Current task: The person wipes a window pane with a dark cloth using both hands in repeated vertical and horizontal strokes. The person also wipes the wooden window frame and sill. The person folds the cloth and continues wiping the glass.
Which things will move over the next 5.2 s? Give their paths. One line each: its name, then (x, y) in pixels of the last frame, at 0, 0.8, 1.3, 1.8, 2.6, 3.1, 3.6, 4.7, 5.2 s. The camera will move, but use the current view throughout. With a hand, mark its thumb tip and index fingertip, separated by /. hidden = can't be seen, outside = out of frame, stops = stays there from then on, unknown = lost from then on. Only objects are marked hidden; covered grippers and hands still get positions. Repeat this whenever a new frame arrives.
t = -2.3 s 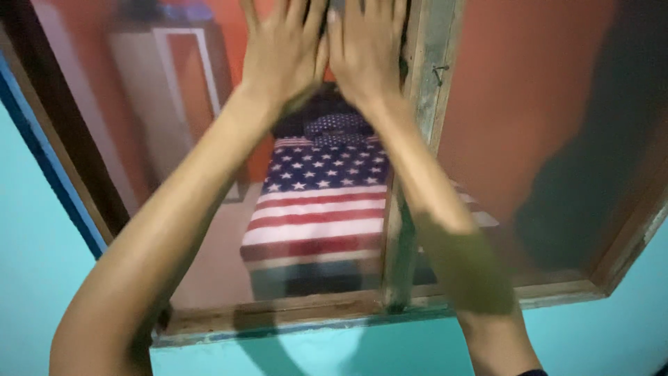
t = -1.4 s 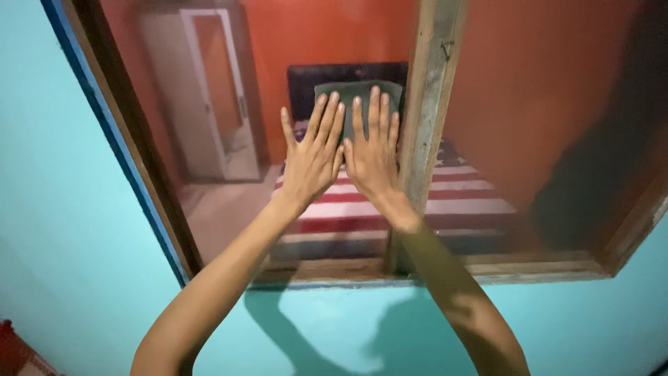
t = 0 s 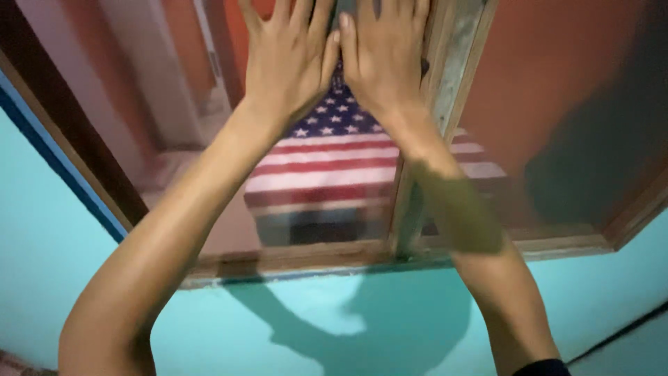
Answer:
dark grey-green cloth: (357, 23) (351, 149) (340, 101) (325, 37) (307, 122) outside hidden (211, 59) hidden
left hand: (338, 31)/outside (335, 175)/(335, 136) unknown

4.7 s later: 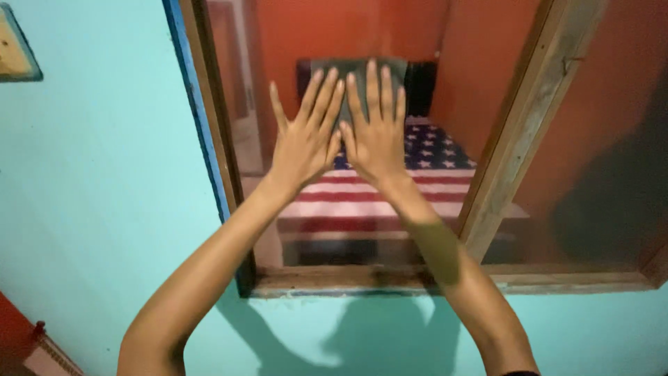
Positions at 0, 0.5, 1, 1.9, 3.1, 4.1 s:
dark grey-green cloth: (358, 100) hidden hidden (300, 158) hidden (274, 147)

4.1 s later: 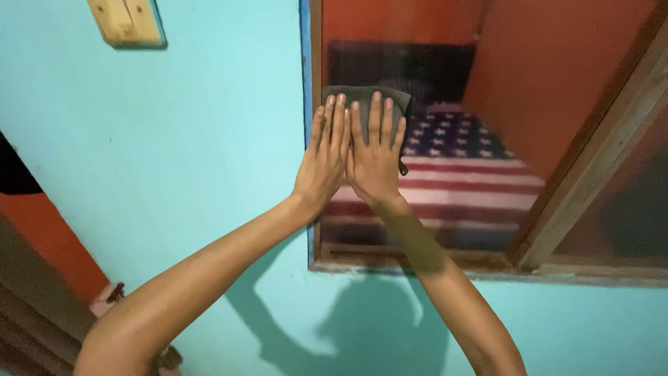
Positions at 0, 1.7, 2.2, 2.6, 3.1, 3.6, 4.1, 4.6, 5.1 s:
dark grey-green cloth: (364, 123) hidden outside outside outside outside (394, 88) outside outside

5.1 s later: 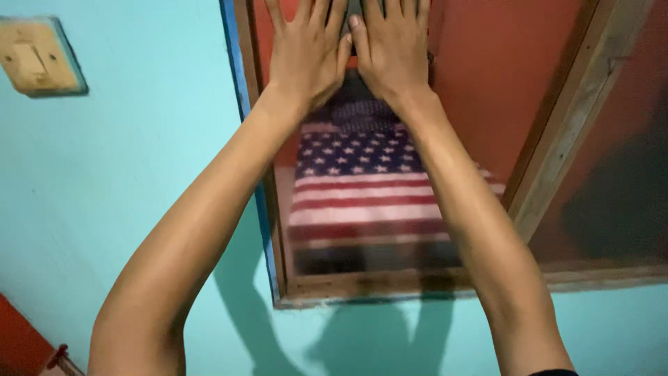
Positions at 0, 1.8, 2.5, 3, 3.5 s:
dark grey-green cloth: (367, 17) (482, 53) (513, 107) (537, 87) (562, 64)
left hand: (353, 30)/outside (466, 72)/(467, 22) (502, 130)/(510, 83) (536, 17)/outside (548, 73)/(541, 47)
right hand: (355, 15)/outside (463, 64)/(476, 22) (481, 126)/(512, 81) unknown

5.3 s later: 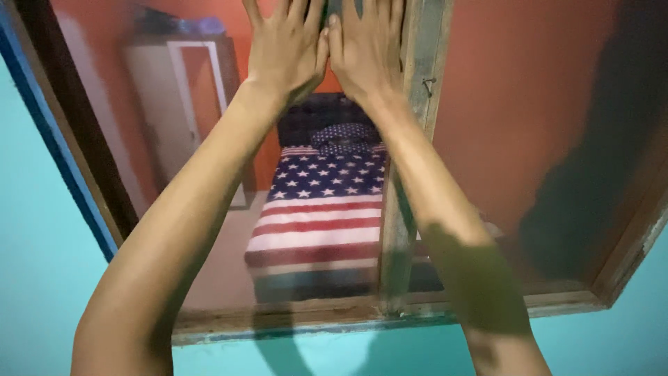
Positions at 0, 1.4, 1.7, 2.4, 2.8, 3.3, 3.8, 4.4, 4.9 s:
dark grey-green cloth: (342, 17) hidden (343, 29) (347, 185) (348, 120) (344, 104) (340, 86) (336, 203) (351, 106)

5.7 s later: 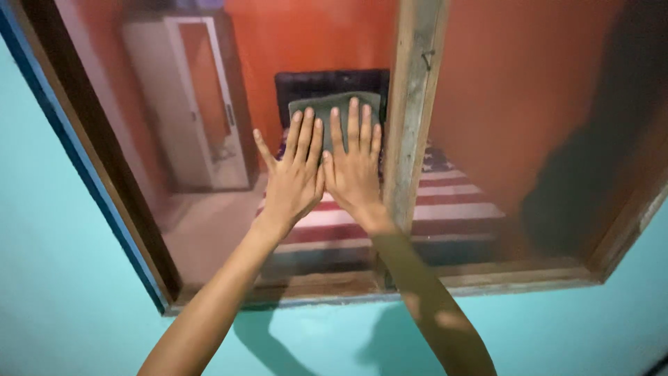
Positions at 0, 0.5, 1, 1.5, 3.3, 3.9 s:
dark grey-green cloth: (334, 132) outside outside (317, 79) (173, 45) (203, 213)
left hand: (324, 156)/(322, 119) outside (317, 9)/outside (304, 107)/(298, 65) (163, 52)/(148, 5) (194, 230)/(184, 199)
right hand: (324, 149)/(332, 109) outside outside (308, 102)/(319, 57) (154, 48)/(153, 8) (193, 225)/(189, 194)

